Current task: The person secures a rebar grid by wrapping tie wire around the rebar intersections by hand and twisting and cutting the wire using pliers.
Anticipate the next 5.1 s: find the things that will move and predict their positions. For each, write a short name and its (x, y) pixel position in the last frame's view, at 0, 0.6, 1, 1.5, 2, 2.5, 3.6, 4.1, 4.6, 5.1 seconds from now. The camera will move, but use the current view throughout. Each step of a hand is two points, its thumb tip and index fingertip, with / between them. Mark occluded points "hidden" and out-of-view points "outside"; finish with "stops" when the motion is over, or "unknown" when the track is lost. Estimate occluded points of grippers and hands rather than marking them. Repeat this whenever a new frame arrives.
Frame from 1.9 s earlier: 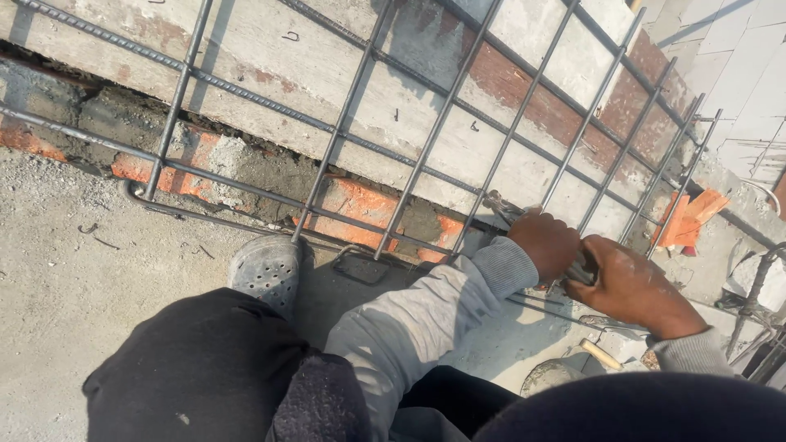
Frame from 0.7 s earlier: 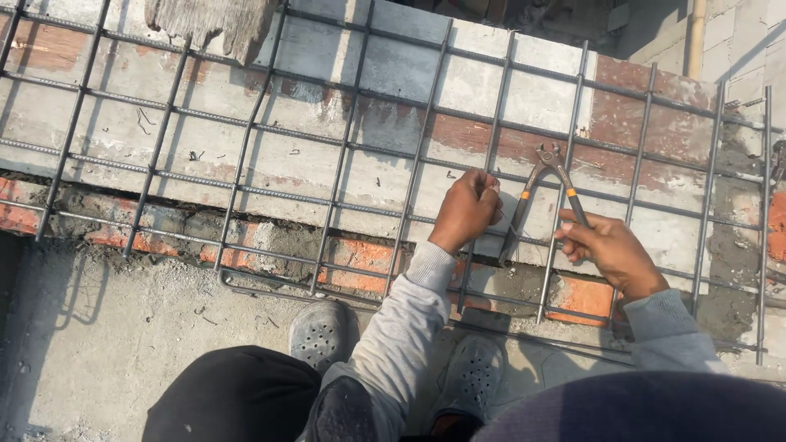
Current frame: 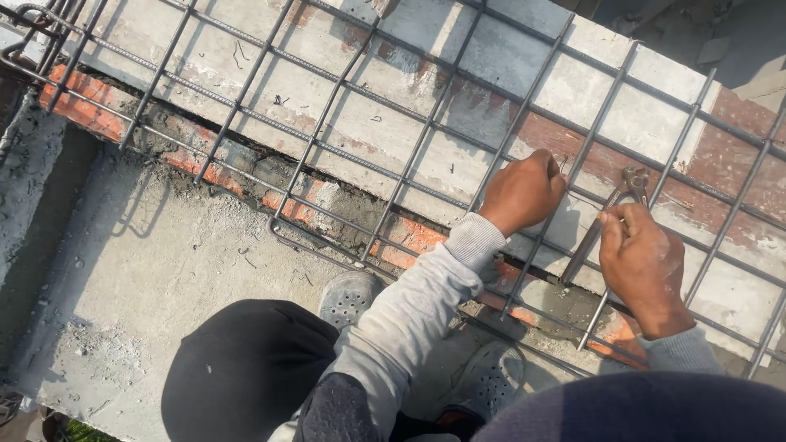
steel pliers with orange-banded black handles: (624, 211) (612, 210) (612, 210) (612, 210) (612, 210) (612, 210) (612, 210) (612, 210) (618, 207) (616, 188)
thin tie wire: (562, 163) (514, 182) (501, 184) (506, 176) (504, 165) (502, 165) (510, 165) (487, 152) (509, 142) (533, 130)
left hand: (564, 178)/(548, 174) (422, 250)/(421, 237) (424, 257)/(418, 254) (432, 268)/(426, 257) (422, 257)/(420, 247) (485, 135)/(488, 132) (488, 160)/(489, 150) (483, 158)/(477, 151) (505, 140)/(498, 138) (653, 172)/(656, 181)
right hand: (605, 216)/(609, 215) (546, 201)/(548, 200) (529, 196)/(530, 196) (517, 184)/(521, 182) (511, 173)/(515, 173) (511, 178)/(515, 178) (540, 172)/(529, 182) (597, 254)/(634, 241) (620, 239)/(650, 233) (638, 233)/(647, 227)

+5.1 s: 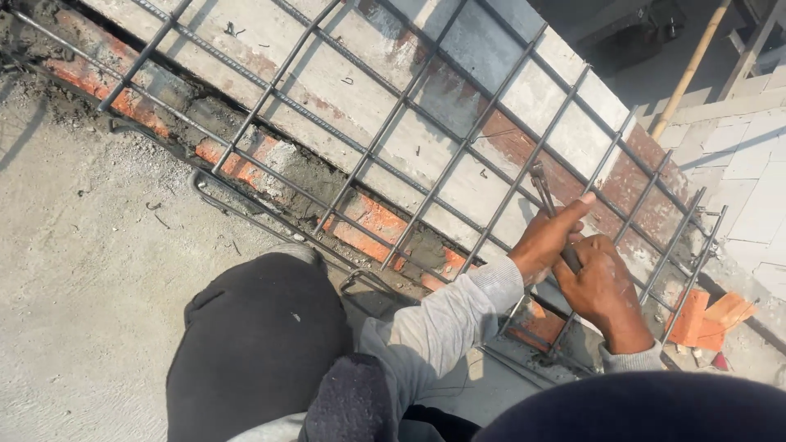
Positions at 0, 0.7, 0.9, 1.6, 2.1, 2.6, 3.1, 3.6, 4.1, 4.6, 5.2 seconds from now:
steel pliers with orange-banded black handles: (551, 214) (545, 186) (545, 186) (535, 192) (542, 193) (537, 186) (546, 177) (533, 197) (541, 190) (533, 190) (577, 234)
thin tie wire: (489, 136) (484, 175) (485, 177) (479, 176) (482, 173) (476, 167) (482, 182) (476, 176) (479, 175) (474, 172) (558, 188)
left hand: (584, 206)/(578, 213) (543, 179)/(559, 177) (540, 178)/(559, 175) (533, 167)/(545, 178) (542, 166)/(556, 179) (534, 167)/(551, 175) (528, 172)/(551, 171) (516, 172)/(537, 178) (525, 159)/(539, 171) (511, 162)/(524, 176) (565, 214)/(559, 241)
right hand: (558, 258)/(565, 253) (566, 210)/(571, 177) (567, 204)/(571, 174) (566, 229)/(576, 189) (569, 235)/(586, 200) (571, 219)/(590, 198) (579, 169)/(595, 162) (555, 234)/(590, 247) (575, 214)/(600, 204) (560, 230)/(580, 212) (572, 280)/(586, 287)

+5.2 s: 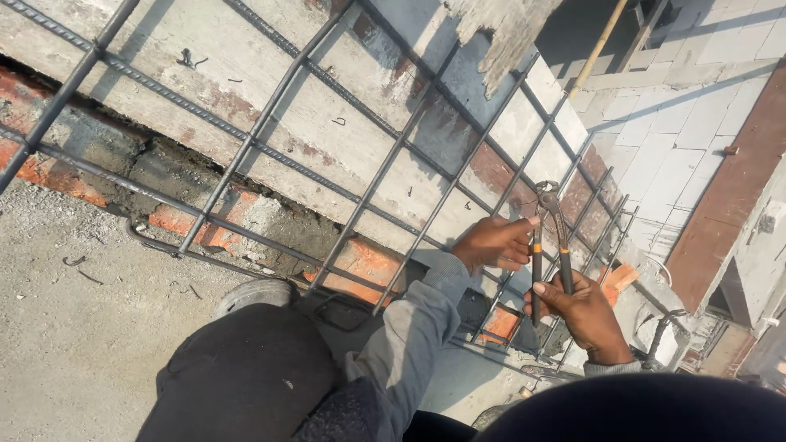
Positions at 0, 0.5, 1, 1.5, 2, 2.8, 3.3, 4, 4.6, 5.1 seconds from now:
steel pliers with orange-banded black handles: (550, 246) (598, 312) (588, 304) (632, 365) (669, 390) (741, 428) (749, 427) outside (675, 411) (641, 407)
thin tie wire: (538, 200) (550, 235) (555, 241) (558, 292) (570, 271) (575, 277) (572, 289) (580, 272) (576, 277) (552, 262)
left hand: (537, 221)/(525, 241) (550, 240)/(535, 235) (560, 258)/(550, 267) (555, 289)/(542, 299) (568, 257)/(555, 273) (563, 265)/(569, 260) (566, 274)/(565, 270) (563, 251)/(561, 248) (559, 261)/(558, 263) (551, 242)/(541, 245)
right hand: (539, 285)/(551, 292) (545, 318)/(533, 310) (544, 312)/(556, 313) (558, 302)/(571, 287) (576, 299)/(579, 290) (589, 305)/(581, 289) (565, 311)/(549, 307) (598, 296)/(603, 289) (586, 306)/(567, 310) (549, 283)/(537, 276)

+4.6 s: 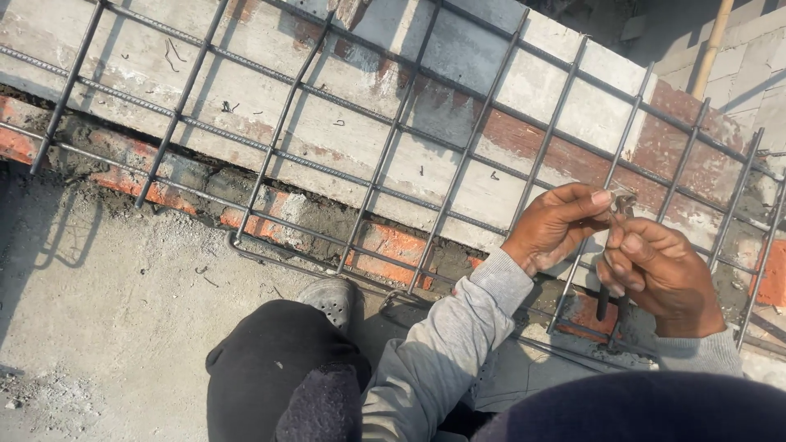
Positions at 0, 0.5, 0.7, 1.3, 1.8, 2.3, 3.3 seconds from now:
steel pliers with orange-banded black handles: (613, 248) (615, 273) (598, 266) (632, 240) stops
thin tie wire: (617, 206) (592, 200) (562, 190) (558, 153) (520, 125) (510, 125) (505, 124)
left hand: (596, 195)/(598, 199) (580, 177)/(576, 185) (550, 162)/(549, 169) (502, 172)/(473, 155) (487, 166)/(472, 165) (488, 153)/(475, 159) (501, 122)/(490, 122)
right hand: (634, 234)/(612, 242) (592, 223)/(585, 222) (570, 222)/(567, 211) (575, 151)/(577, 149) (535, 130)/(536, 133) (526, 119)/(529, 123) (514, 121)/(515, 120)

